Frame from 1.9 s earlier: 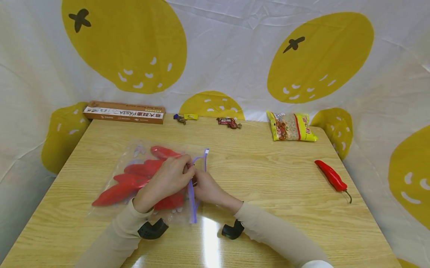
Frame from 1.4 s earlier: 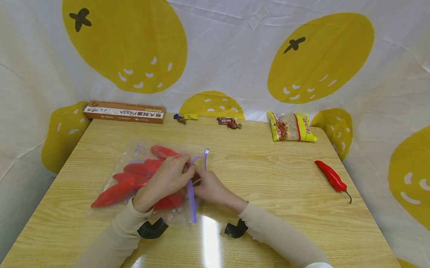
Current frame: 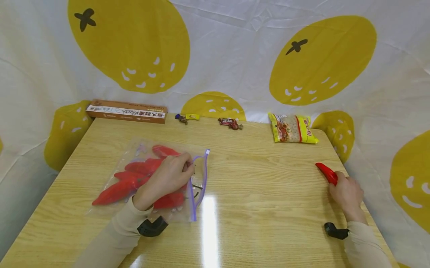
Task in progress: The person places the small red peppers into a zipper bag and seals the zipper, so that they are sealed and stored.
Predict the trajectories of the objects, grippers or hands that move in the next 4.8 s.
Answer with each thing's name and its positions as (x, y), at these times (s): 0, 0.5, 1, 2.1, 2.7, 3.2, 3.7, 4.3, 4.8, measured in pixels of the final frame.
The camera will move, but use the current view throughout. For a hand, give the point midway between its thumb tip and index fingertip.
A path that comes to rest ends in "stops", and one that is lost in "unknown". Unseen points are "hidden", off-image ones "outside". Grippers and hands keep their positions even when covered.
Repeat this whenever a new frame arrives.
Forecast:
small red pepper: (331, 176) (311, 164) (258, 165) (201, 176) hidden hidden hidden hidden hidden
left hand: (190, 168) (190, 168) (191, 169) (193, 170) (192, 170) (193, 170) (191, 170) (192, 170) (198, 178)
right hand: (337, 181) (317, 166) (262, 168) (203, 180) (188, 174) (187, 174) (188, 175) (215, 179) (220, 176)

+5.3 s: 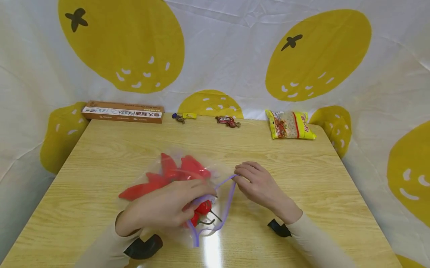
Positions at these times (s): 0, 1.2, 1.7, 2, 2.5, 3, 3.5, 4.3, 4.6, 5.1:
clear printed zipper bag with purple seal: (178, 195) (211, 183) (212, 179) (209, 180) (209, 181) (213, 179) (213, 180) (218, 181) stops
left hand: (204, 205) (159, 144) (183, 133) (243, 135) (251, 138) (220, 135) (223, 138) (211, 137) (205, 136) (193, 135)
right hand: (234, 179) (281, 143) (262, 138) (257, 137) (259, 137) (268, 135) (263, 138) (271, 138) (272, 139) (275, 138)

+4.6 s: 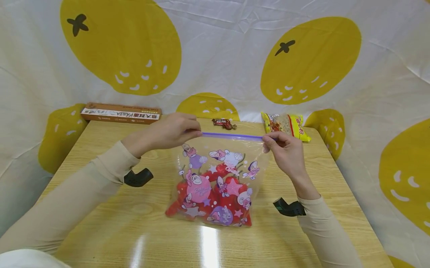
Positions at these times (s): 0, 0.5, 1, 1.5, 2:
clear printed zipper bag with purple seal: (212, 179) (214, 179) (215, 179) (215, 171) (211, 180)
left hand: (199, 137) (188, 136) (179, 134) (181, 125) (189, 143)
right hand: (264, 139) (267, 139) (267, 140) (271, 135) (236, 148)

